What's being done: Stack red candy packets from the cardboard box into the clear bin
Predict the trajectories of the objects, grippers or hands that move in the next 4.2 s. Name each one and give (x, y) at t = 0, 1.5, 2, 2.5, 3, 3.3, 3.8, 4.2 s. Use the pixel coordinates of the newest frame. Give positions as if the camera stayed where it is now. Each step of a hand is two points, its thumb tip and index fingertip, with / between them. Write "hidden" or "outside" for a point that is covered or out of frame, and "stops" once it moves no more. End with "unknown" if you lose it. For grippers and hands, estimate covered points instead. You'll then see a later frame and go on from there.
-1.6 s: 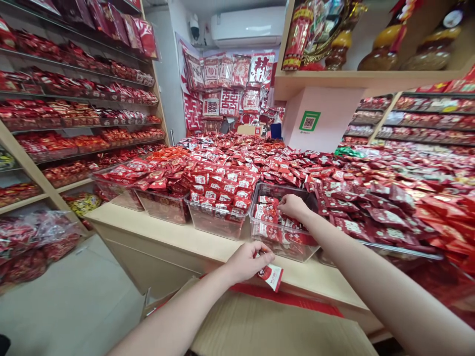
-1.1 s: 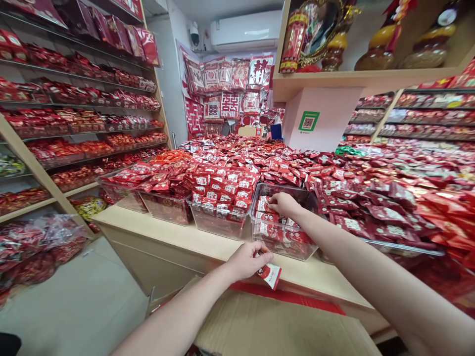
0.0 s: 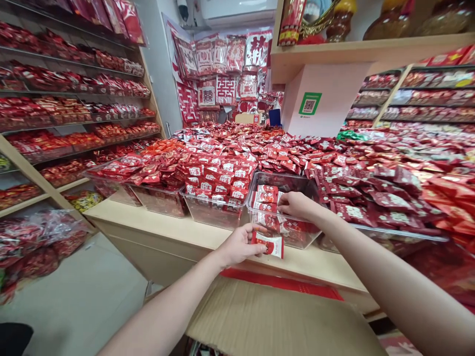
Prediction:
red and white candy packet: (268, 244) (265, 251) (294, 195) hidden hidden hidden hidden hidden
left hand: (269, 249)/(266, 233) (266, 251)/(265, 239) (259, 233)/(257, 239) (263, 247)/(259, 245) stops
right hand: (280, 206)/(280, 207) (270, 253)/(272, 248) (290, 207)/(290, 195) (267, 215)/(272, 213) (264, 215)/(269, 213) (268, 215)/(269, 214) (300, 218)/(293, 214) (291, 220)/(290, 217)

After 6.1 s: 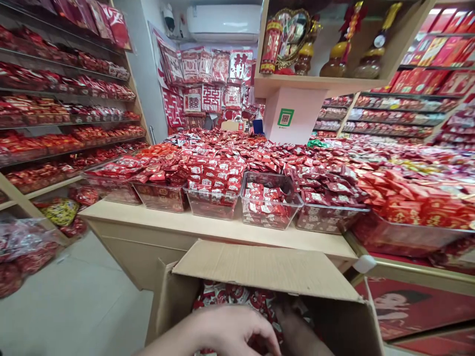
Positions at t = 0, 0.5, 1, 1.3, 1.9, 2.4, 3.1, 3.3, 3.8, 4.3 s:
red and white candy packet: hidden hidden (318, 322) (307, 234) (296, 226) (286, 231) (298, 220) (304, 185) (270, 189) (269, 190)
red and white candy packet: hidden hidden hidden (308, 252) (293, 250) (283, 249) (285, 227) (262, 189) hidden hidden
left hand: outside/(280, 355) outside/(254, 349) (326, 341)/(311, 285) (320, 241)/(306, 214) (291, 215)/(291, 219) (293, 239)/(284, 213) (293, 227)/(288, 214) (271, 192)/(273, 191) (266, 198)/(265, 197) (273, 198)/(263, 194)

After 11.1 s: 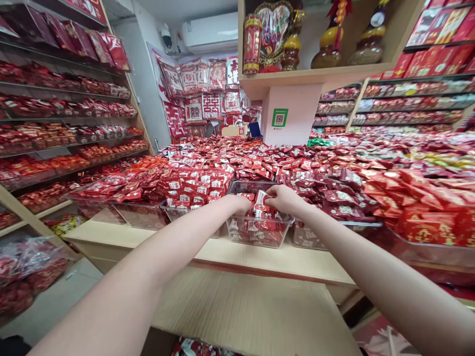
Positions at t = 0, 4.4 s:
left hand: (251, 226)/(246, 221) (280, 354)/(276, 257)
right hand: (267, 201)/(265, 198) (282, 304)/(268, 251)

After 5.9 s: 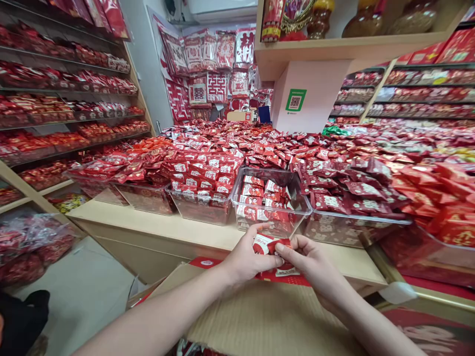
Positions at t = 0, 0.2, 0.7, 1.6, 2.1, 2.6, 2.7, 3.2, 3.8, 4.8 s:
bunch of red candy packets: (272, 251) (272, 257) (270, 265) (270, 265) (270, 266) (269, 265) (269, 265) (268, 265) (256, 252) (270, 280)
left hand: (286, 260)/(270, 227) (282, 262)/(270, 233) (279, 269)/(269, 247) (280, 270)/(269, 249) (279, 270)/(269, 251) (278, 271)/(269, 252) (278, 272)/(269, 252) (274, 275)/(269, 254) (258, 252)/(258, 237) (272, 275)/(275, 259)
right hand: (278, 244)/(289, 255) (278, 245)/(284, 247) (268, 211)/(277, 208) (263, 217)/(273, 214) (267, 217)/(273, 212) (269, 218)/(273, 215) (268, 218)/(274, 216) (269, 216)/(269, 212) (281, 190)/(285, 188) (278, 205)/(276, 201)

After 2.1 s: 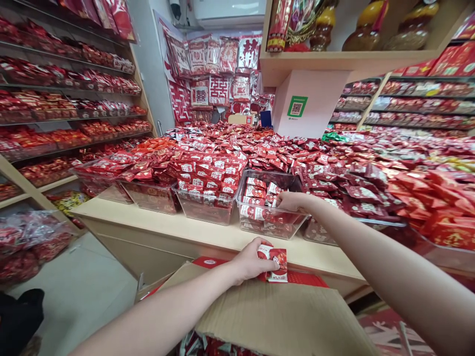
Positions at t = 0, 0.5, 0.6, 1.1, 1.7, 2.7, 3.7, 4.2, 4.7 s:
bunch of red candy packets: (274, 263) (273, 262) (273, 263) (272, 263) (260, 250) (274, 276) stops
left hand: (283, 267)/(272, 249) (282, 268)/(272, 250) (281, 268)/(272, 250) (278, 272)/(272, 252) (263, 249)/(262, 235) (277, 270)/(279, 257) stops
right hand: (270, 217)/(276, 212) (272, 218)/(276, 215) (271, 218)/(277, 216) (272, 216)/(272, 213) (285, 191)/(288, 189) (282, 206)/(279, 202) (280, 225)/(283, 220) (278, 212)/(278, 211) (276, 206)/(274, 208)

